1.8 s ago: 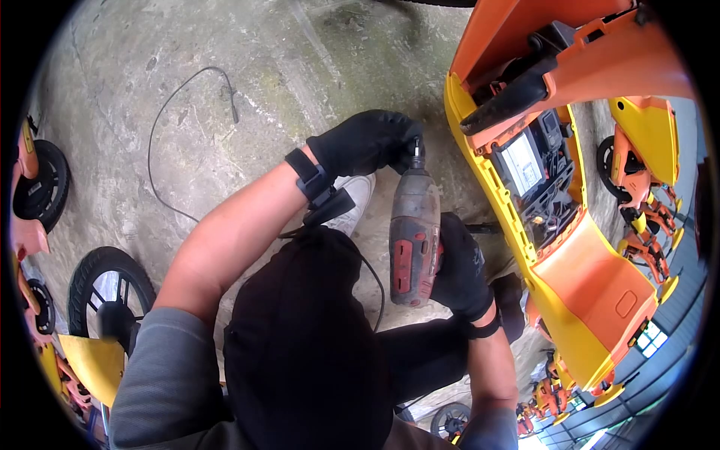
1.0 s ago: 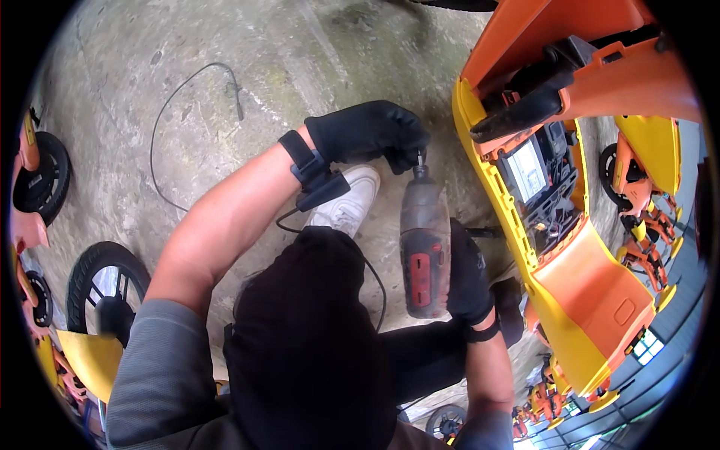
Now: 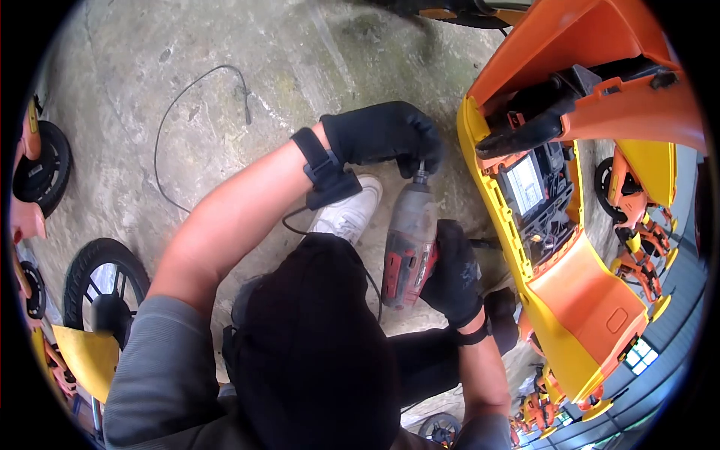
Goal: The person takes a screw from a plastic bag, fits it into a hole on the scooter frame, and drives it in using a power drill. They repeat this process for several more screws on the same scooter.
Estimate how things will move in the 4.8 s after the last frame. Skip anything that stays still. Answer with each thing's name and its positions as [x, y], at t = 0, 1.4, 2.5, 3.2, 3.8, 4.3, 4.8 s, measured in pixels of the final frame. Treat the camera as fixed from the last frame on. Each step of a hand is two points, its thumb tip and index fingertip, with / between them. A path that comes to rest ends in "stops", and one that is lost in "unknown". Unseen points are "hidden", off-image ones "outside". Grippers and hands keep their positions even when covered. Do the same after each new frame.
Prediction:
red and grey cordless drill: [409, 242] [407, 229] [408, 229] [414, 192] [422, 190] stops
left hand: [437, 154]/[430, 160] [431, 123]/[441, 142] [432, 128]/[440, 143] [457, 109]/[460, 121] [469, 114]/[467, 122] [472, 120]/[464, 121] [472, 115]/[463, 115]
right hand: [411, 259]/[430, 225] [411, 249]/[434, 208] [413, 250]/[434, 209] [405, 214]/[436, 182] [406, 208]/[440, 180] stops

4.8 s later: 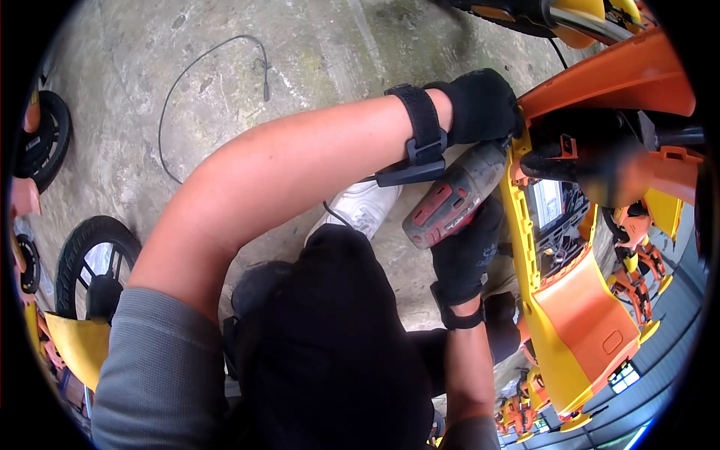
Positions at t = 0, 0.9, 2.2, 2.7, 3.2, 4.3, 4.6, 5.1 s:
red and grey cordless drill: [456, 196] hidden [454, 205] [450, 203] [448, 205] [447, 206] [447, 216] [471, 281]
small dark screw: hidden [520, 129] hidden [521, 122] [521, 120] [518, 127] [503, 140] hidden
left hand: [517, 126]/[507, 124] [500, 135]/[497, 117] [512, 157]/[512, 118] [509, 167]/[483, 139] [509, 178]/[478, 160] [499, 184]/[476, 162] [486, 155]/[480, 160] [507, 177]/[504, 185]

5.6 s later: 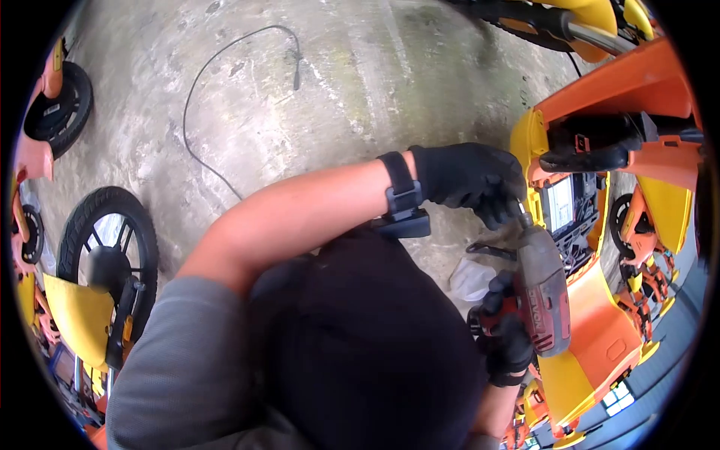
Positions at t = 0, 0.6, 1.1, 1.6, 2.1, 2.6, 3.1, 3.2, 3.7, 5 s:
red and grey cordless drill: [540, 290] [541, 309] [546, 326] [548, 322] [554, 318] [573, 302] [580, 258] [580, 256] [579, 239] [583, 220]
small dark screw: hidden [533, 218] [536, 248] [536, 256] [538, 245] hidden hidden hidden hidden hidden
left hand: [521, 183]/[519, 192] [535, 203]/[535, 210] [543, 237]/[533, 244] [546, 246]/[535, 248] [550, 222]/[539, 240] [533, 184]/[529, 169] [549, 175]/[543, 158] [548, 174]/[542, 157] [546, 173]/[548, 151] [578, 175]/[579, 167]
right hand: [503, 316]/[512, 272] [510, 331]/[523, 289] [520, 348]/[531, 312] [529, 347]/[529, 307] [537, 343]/[537, 302] [556, 324]/[554, 290] [567, 277]/[563, 255] [565, 275]/[562, 253] [560, 266]/[559, 250] [570, 249]/[564, 237]

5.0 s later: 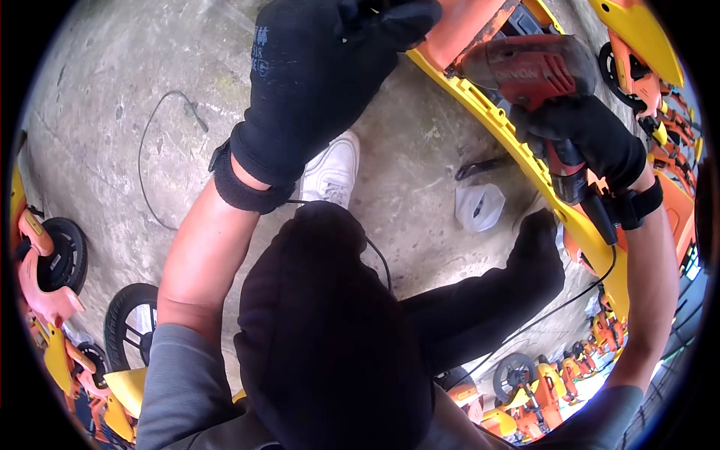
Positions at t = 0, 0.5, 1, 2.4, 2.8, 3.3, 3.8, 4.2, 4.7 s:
red and grey cordless drill: [529, 77] [535, 92] [641, 184] [634, 269] [638, 264] [612, 248] [512, 217] [502, 206] [500, 206]
small dark screw: hidden hidden hidden hidden hidden hidden [419, 116] [388, 104] [382, 105]
left hand: [421, 19]/[408, 9] [424, 14]/[415, 6] [391, 73]/[379, 66] [478, 205]/[474, 202] [492, 214]/[488, 210] [427, 169]/[431, 167] [404, 99]/[418, 109] [372, 83]/[391, 102] [374, 84]/[388, 101]
right hand: [532, 123]/[520, 112] [529, 139]/[521, 118] [615, 215]/[614, 191] [616, 296]/[618, 259] [618, 287]/[619, 247] [580, 276]/[585, 230] [490, 257]/[481, 224] [470, 249]/[462, 219] [467, 251]/[471, 202]

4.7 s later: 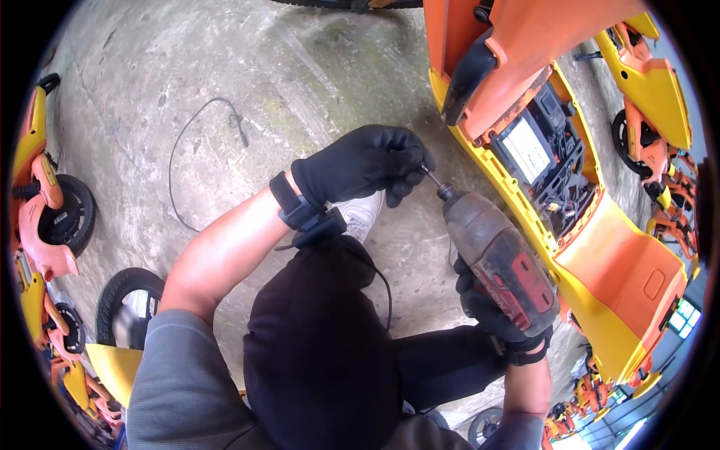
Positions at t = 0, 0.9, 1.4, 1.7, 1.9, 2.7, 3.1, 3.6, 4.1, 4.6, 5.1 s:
red and grey cordless drill: [502, 261] [450, 255] [419, 241] [413, 207] [404, 189] [395, 164] [385, 144] [378, 134] [385, 136] [396, 146] [396, 145]
small dark screw: [423, 166] [414, 149] [410, 138] [423, 125] [424, 119] [430, 94] [432, 82] [439, 80] stops
left hand: [421, 149]/[427, 163] [403, 127]/[418, 144] [396, 123]/[415, 134] [420, 111]/[425, 120] [426, 100]/[431, 107] [436, 85]/[426, 82] [412, 73]/[407, 66] [356, 146]/[352, 137] [364, 150]/[343, 142] [376, 158]/[359, 151] [375, 162]/[362, 149]
right hand: [468, 296]/[477, 255] [439, 295]/[450, 234] [422, 260]/[430, 214] [413, 232]/[427, 192] [398, 215]/[417, 177] [375, 184]/[403, 155] [360, 167]/[389, 144] [349, 166]/[389, 136] [356, 176]/[394, 156] [371, 182]/[409, 145] [368, 182]/[403, 155]

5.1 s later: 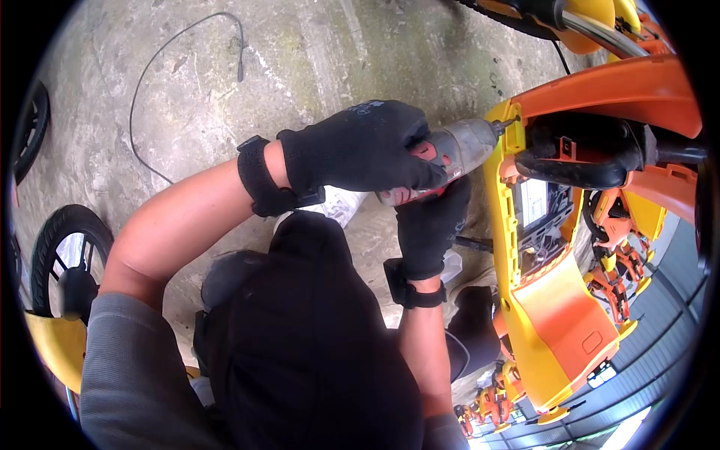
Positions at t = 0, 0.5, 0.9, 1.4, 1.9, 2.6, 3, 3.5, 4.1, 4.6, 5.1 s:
red and grey cordless drill: [446, 159] [439, 167] [432, 169] [427, 170] [416, 173] [369, 104] [407, 65] [445, 53] [452, 50] [454, 53] [466, 56]
small dark screw: [518, 118] [516, 118] [515, 118] [513, 117] [506, 120] [484, 111] [498, 127] hidden hidden [508, 132] [508, 134]
left hand: [432, 176]/[411, 149] [438, 160]/[423, 129] [553, 123]/[531, 88] [541, 113]/[510, 89] [337, 210]/[369, 158] [344, 131]/[373, 93] [395, 94]/[394, 101] [424, 87]/[428, 85] [432, 84]/[432, 83] [433, 87]/[440, 91] [450, 89]/[449, 90]
right hand: [391, 179]/[440, 166] [401, 185]/[444, 168] [404, 182]/[445, 164] [403, 188]/[440, 173] [388, 189]/[430, 170] [420, 148]/[424, 124] [482, 106]/[460, 81] [503, 102]/[482, 73] [507, 106]/[490, 75] [480, 165]/[477, 143] [563, 178]/[558, 162]

